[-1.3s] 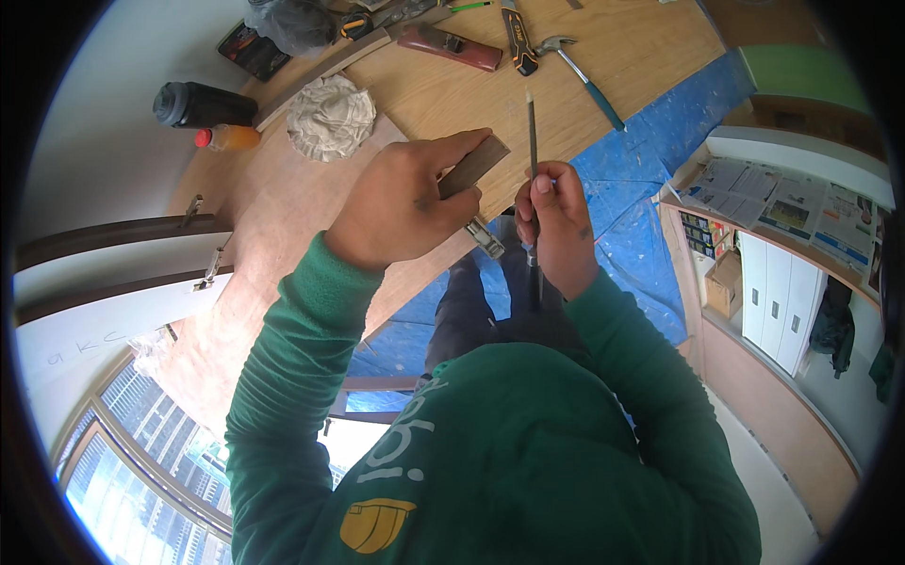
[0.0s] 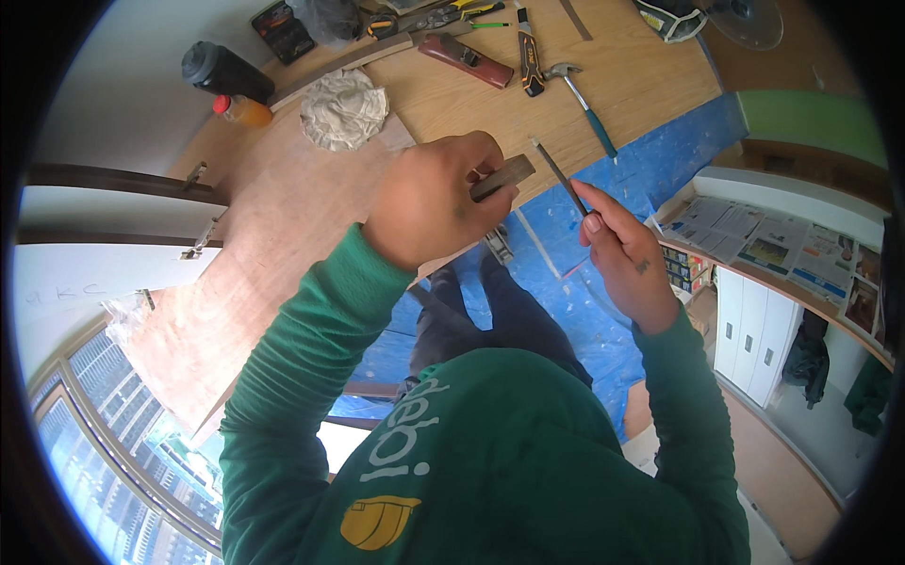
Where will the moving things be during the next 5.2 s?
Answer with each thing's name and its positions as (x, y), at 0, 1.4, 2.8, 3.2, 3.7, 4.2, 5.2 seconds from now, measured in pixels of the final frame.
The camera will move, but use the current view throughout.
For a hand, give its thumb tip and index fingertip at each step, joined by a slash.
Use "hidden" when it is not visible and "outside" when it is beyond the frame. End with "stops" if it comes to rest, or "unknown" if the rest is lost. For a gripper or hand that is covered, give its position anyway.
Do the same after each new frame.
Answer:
white cabinet door with brown edging and hinges: (498, 179) (519, 172) (381, 284) (381, 280) (392, 269) (407, 255) (417, 245)
metal file with black handle: (580, 206) (539, 180) (626, 171) (625, 140) (576, 141) (573, 152) (542, 133)
left hand: (498, 199)/(499, 167) (501, 201)/(491, 188) (476, 206)/(481, 164) (474, 209)/(437, 155) (501, 189)/(452, 158) (508, 168)/(492, 177) (445, 179)/(425, 166)
right hand: (586, 220)/(570, 187) (565, 195)/(553, 165) (599, 179)/(575, 166) (589, 165)/(558, 141) (543, 161)/(526, 144) (547, 167)/(529, 162) (505, 139)/(505, 131)

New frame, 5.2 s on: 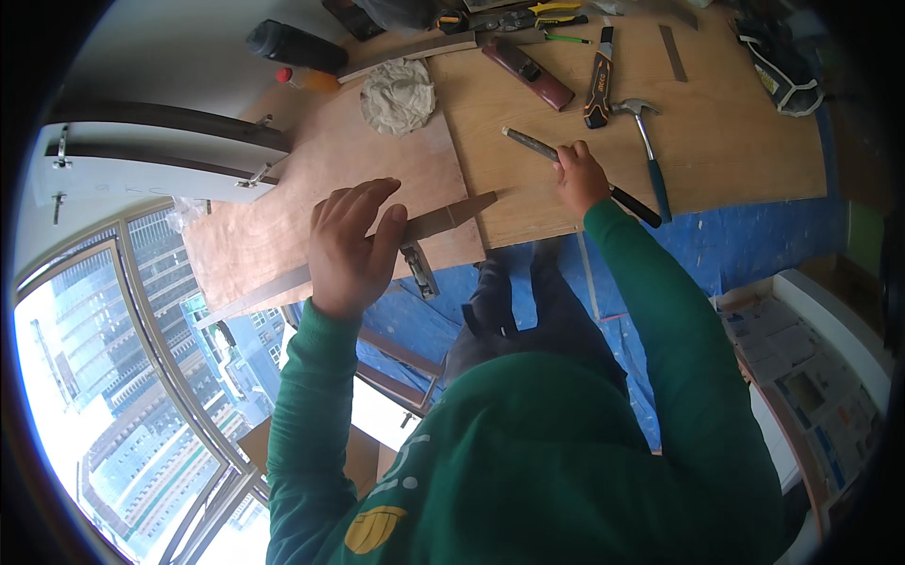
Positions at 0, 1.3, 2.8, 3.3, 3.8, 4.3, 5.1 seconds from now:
white cabinet door with brown edging and hinges: (353, 257) (303, 261) (337, 250) (337, 251) (335, 253) (338, 261) (344, 258)
plywood sanding block: hidden outside outside outside outside (242, 184) (192, 350)
left hand: (397, 206)/(392, 187) (313, 230)/(322, 202) (304, 212)/(302, 218) (304, 206)/(304, 214) (297, 193)/(300, 202) (305, 206)/(306, 214) (305, 198)/(306, 206)
right hand: (556, 165)/(558, 157) (574, 152)/(585, 160) (508, 4)/(491, 0) outside (640, 94)/(597, 77) (578, 167)/(549, 157) (520, 190)/(505, 173)

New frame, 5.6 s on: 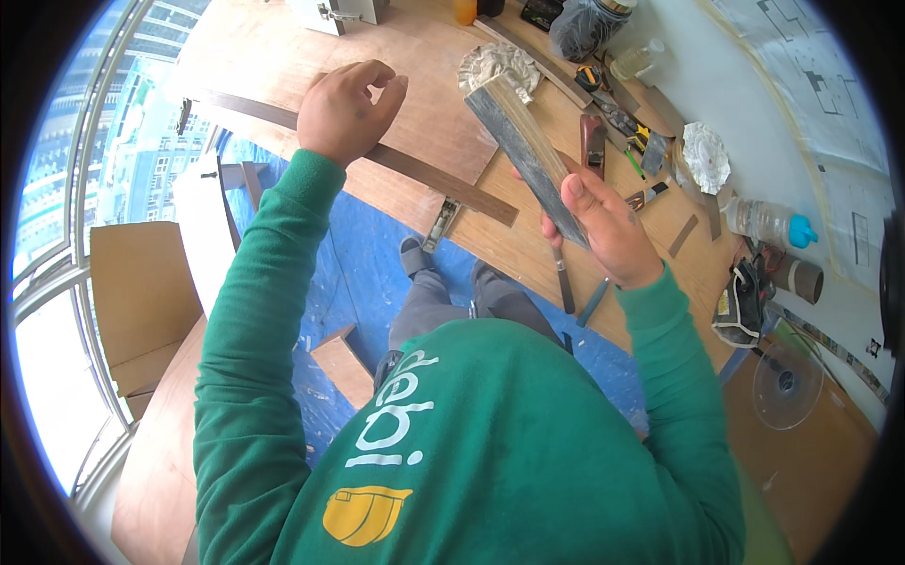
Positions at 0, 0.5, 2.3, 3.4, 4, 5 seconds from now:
white cabinet door with brown edging and hinges: (371, 151) (369, 151) (314, 138) (297, 139) (358, 156) (340, 143)
plywood sanding block: (530, 161) (539, 176) (579, 247) (523, 246) (542, 279) (537, 267)
left hand: (400, 81)/(387, 85) (399, 80)/(387, 85) (427, 191)/(414, 163) (423, 192)/(407, 165) (513, 230)/(490, 199) (478, 214)/(455, 185)
right hand: (562, 172)/(526, 184) (568, 196)/(539, 166) (521, 247)/(586, 241) (488, 241)/(525, 247) (554, 291)/(550, 256) (544, 267)/(570, 222)

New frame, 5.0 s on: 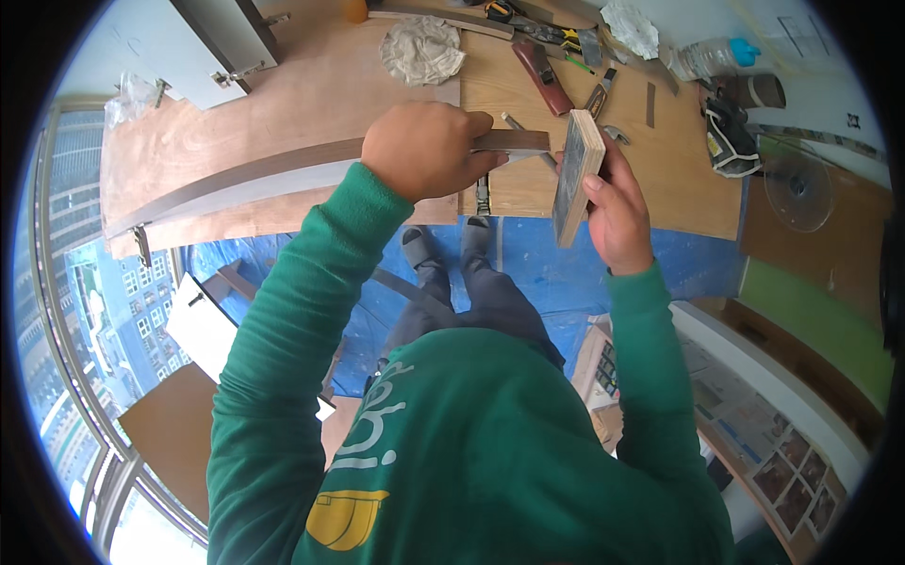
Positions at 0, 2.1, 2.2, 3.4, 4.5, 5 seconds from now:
white cabinet door with brown edging and hinges: (325, 167) (291, 173) (291, 173) (295, 164) (300, 159) (292, 167)
plywood sanding block: (575, 177) (591, 218) (594, 209) (589, 203) (590, 214) (591, 167)
left hand: (496, 159)/(459, 146) (514, 163)/(493, 153) (512, 161)/(494, 155) (510, 154)/(495, 154) (506, 149)/(496, 148) (518, 161)/(496, 152)
right hand: (586, 171)/(577, 125) (590, 164)/(595, 140) (590, 156)/(595, 132) (589, 145)/(592, 116) (582, 148)/(598, 112) (578, 118)/(586, 92)

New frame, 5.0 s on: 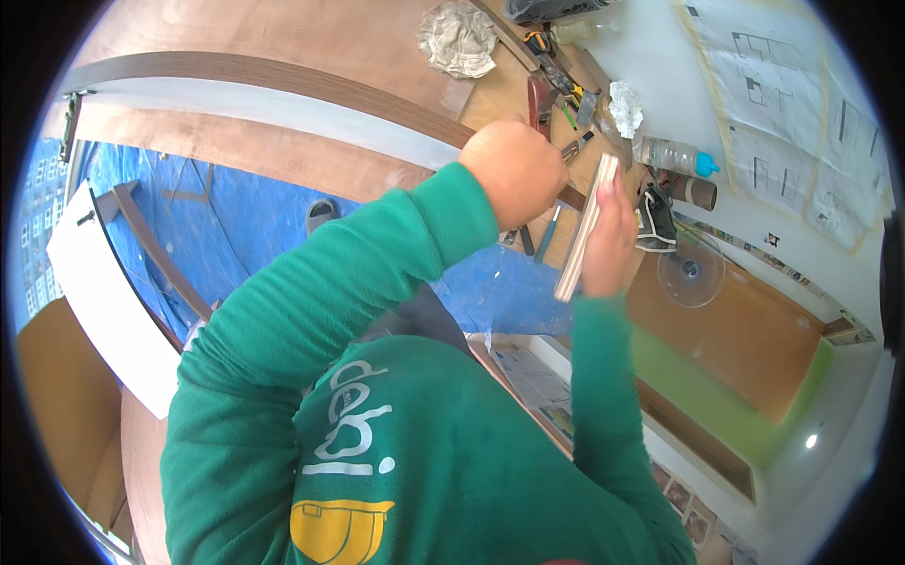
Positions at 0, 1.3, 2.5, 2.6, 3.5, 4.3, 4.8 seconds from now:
white cabinet door with brown edging and hinges: (294, 96) (460, 144) (457, 137) (408, 129) (401, 112) stops
plywood sanding block: (585, 229) (594, 251) (564, 231) (567, 218) (548, 162) (575, 173) (584, 160)
left hand: (541, 203)/(523, 186) (546, 169)/(527, 172) (551, 133)/(523, 127) (535, 92)/(493, 83) (534, 77)/(482, 71) (526, 74)/(473, 60) (529, 78)/(479, 65)
right hand: (601, 190)/(605, 167) (620, 227)/(601, 203) (587, 217)/(566, 183) (578, 220)/(571, 174) (548, 172)/(551, 121) (560, 195)/(583, 137) (572, 177)/(591, 128)

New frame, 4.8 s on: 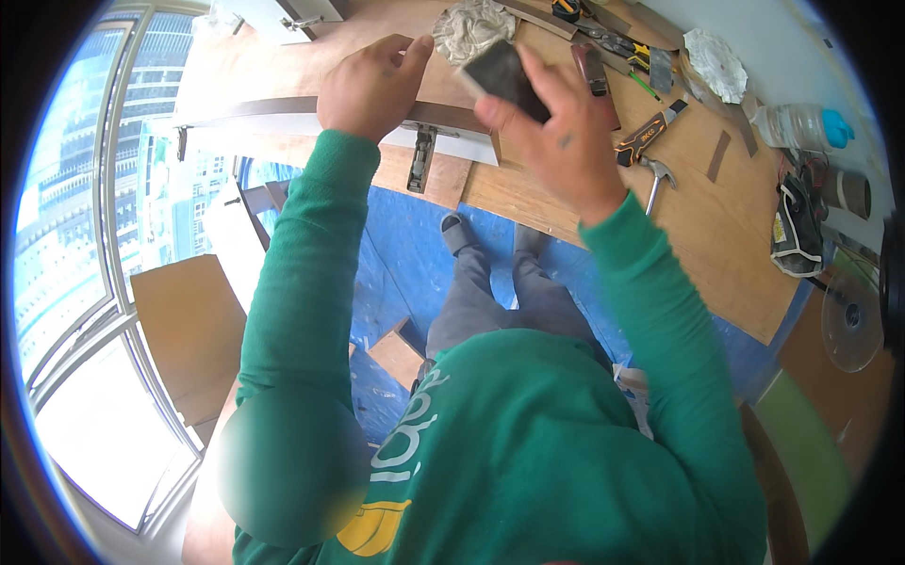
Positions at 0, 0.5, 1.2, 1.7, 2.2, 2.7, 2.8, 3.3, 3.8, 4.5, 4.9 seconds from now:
white cabinet door with brown edging and hinges: (314, 116) (321, 117) (323, 119) (333, 120) (333, 121) (333, 118) (330, 120) (331, 114) (324, 115) (326, 114) (317, 110)
plywood sanding block: (512, 96) (545, 152) (559, 158) (556, 135) (554, 172) (545, 110) (545, 135) (553, 126) (554, 143) (563, 156) (591, 100)
left hand: (425, 43)/(407, 53) (430, 37)/(417, 44) (422, 37)/(417, 49) (422, 47)/(423, 50) (421, 51)/(425, 51) (426, 51)/(428, 48) (424, 52)/(426, 49) (425, 46)/(431, 42) (423, 45)/(429, 41) (425, 43)/(427, 44) (440, 45)/(434, 52)
right hand: (480, 119)/(519, 57) (508, 142)/(542, 84) (516, 134)/(541, 80) (511, 116)/(536, 72) (506, 136)/(532, 85) (497, 99)/(524, 58) (497, 111)/(524, 68) (506, 103)/(536, 64) (507, 112)/(539, 67) (514, 121)/(546, 78) (564, 39)/(560, 39)

